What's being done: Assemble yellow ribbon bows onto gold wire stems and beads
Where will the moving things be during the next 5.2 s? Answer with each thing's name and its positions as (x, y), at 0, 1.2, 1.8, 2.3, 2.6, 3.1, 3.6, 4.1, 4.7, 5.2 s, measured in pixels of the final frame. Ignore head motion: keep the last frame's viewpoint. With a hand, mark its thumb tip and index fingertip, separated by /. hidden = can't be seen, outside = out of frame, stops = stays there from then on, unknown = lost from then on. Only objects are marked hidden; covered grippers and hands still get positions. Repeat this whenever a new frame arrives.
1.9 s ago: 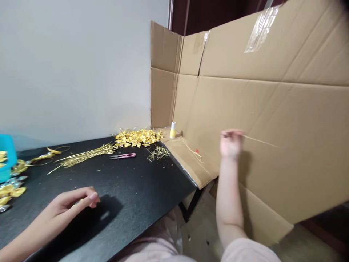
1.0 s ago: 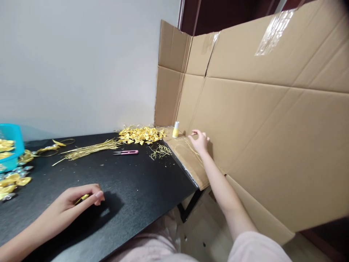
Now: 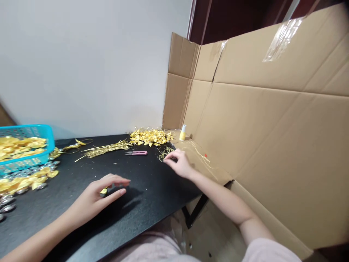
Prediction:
yellow thread spool: (183, 132) (159, 119) (85, 118) (89, 124) (91, 128) (93, 124) (90, 123) (89, 121) (91, 128) (80, 124)
left hand: (125, 190)/(127, 187) (126, 165)/(121, 154) (91, 121)/(92, 123) (77, 122)/(83, 122) (89, 127)/(90, 127) (82, 126)/(84, 125) (84, 131)/(84, 122) (86, 132)/(77, 123) (93, 134)/(94, 126) (83, 128)/(83, 125)
right hand: (165, 160)/(165, 161) (164, 115)/(165, 114) (113, 121)/(109, 123) (127, 124)/(127, 119) (107, 126)/(106, 131) (124, 115)/(122, 119) (114, 129)/(114, 125) (118, 123)/(118, 117) (122, 128)/(125, 123) (136, 115)/(141, 115)

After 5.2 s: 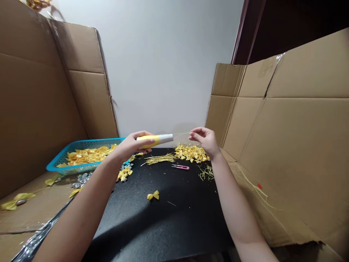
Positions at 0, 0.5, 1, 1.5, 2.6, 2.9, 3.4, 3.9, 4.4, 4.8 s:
yellow thread spool: (155, 140) (147, 134) (144, 134) (152, 136) (153, 138) (156, 138) (147, 135) (128, 127) (127, 128) (125, 127)
long yellow thread: (182, 133) (183, 136) (178, 136) (172, 137) (163, 156) (168, 163) (178, 135) (170, 129) (176, 129) (185, 130)
left hand: (155, 142)/(154, 140) (145, 134)/(146, 135) (146, 134)/(144, 135) (153, 137)/(151, 137) (155, 137)/(152, 138) (158, 138)/(155, 138) (148, 134)/(145, 136) (128, 126)/(127, 127) (129, 128)/(125, 128) (127, 128)/(124, 127)
right hand: (190, 134)/(191, 133) (201, 133)/(204, 134) (197, 130)/(198, 128) (177, 138)/(183, 144) (173, 139)/(176, 140) (167, 143)/(169, 150) (188, 134)/(191, 141) (204, 134)/(208, 139) (218, 131)/(222, 137) (254, 132)/(251, 142)

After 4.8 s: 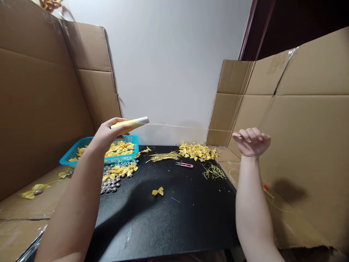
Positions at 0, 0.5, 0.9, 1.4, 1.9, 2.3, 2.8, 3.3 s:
yellow thread spool: (131, 124) (137, 126) (153, 130) (141, 127) (136, 127) (131, 133) (123, 134) (134, 136)
long yellow thread: (190, 127) (183, 175) (173, 184) (181, 128) (187, 126) (191, 131) (181, 154) (168, 182)
left hand: (134, 125)/(130, 124) (138, 127)/(135, 125) (152, 131)/(150, 129) (140, 126)/(138, 126) (138, 131)/(132, 127) (134, 138)/(129, 132) (131, 135)/(129, 131) (142, 136)/(140, 134)
right hand: (262, 131)/(258, 141) (276, 126)/(270, 128) (160, 152)/(160, 149) (209, 125)/(217, 134) (227, 122)/(236, 132) (250, 125)/(259, 134) (250, 134)/(256, 135) (150, 156)/(153, 152)

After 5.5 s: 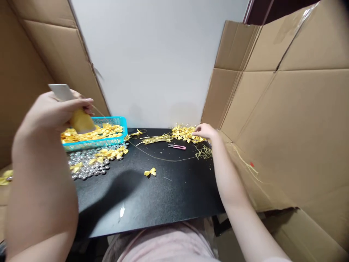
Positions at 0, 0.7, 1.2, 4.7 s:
yellow thread spool: hidden (94, 115) (105, 117) (221, 131)
pink thread snips: (178, 146) (172, 147) (151, 130) (168, 146)
long yellow thread: hidden (150, 163) (147, 165) (179, 160)
right hand: (192, 137)/(195, 136) (175, 150)/(179, 152) (154, 133)/(153, 136) unknown

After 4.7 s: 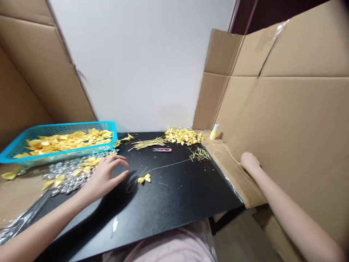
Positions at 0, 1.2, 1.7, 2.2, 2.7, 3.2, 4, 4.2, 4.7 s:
red needle threader: hidden (181, 156) (181, 155) (181, 154) (183, 154) (172, 174) (166, 176) stops
left hand: (127, 171)/(126, 169) (165, 183)/(164, 184) (162, 181)/(163, 179) (162, 186)/(160, 185) (163, 182)/(158, 183) (150, 171)/(148, 172) (150, 173)/(147, 175) stops

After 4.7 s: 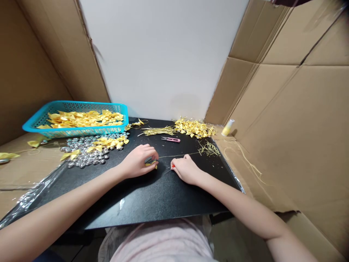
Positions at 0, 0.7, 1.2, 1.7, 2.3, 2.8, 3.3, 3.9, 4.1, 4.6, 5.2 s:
red needle threader: (173, 166) (175, 155) (178, 138) (186, 95) (187, 96) (186, 97) (184, 98) (181, 99) (180, 101) (170, 155) (171, 156)
sewing needle: hidden (170, 159) (173, 93) (175, 96) (176, 98) (175, 99) (176, 101) hidden hidden hidden hidden
left hand: (157, 162)/(155, 163) (172, 161)/(167, 167) (172, 92)/(169, 105) (176, 98)/(176, 110) (176, 101)/(177, 112) (177, 100)/(177, 113) (178, 101)/(175, 113) (177, 105)/(175, 116) (178, 112)/(180, 116) (140, 165)/(141, 162) (153, 155)/(153, 156)
right hand: (172, 168)/(173, 169) (174, 157)/(174, 158) (191, 84)/(186, 97) (189, 92)/(187, 104) (189, 93)/(188, 105) (188, 94)/(188, 106) (185, 92)/(176, 98) (182, 97)/(179, 96) (182, 99)/(179, 100) (171, 154)/(172, 155) (172, 156)/(173, 158)

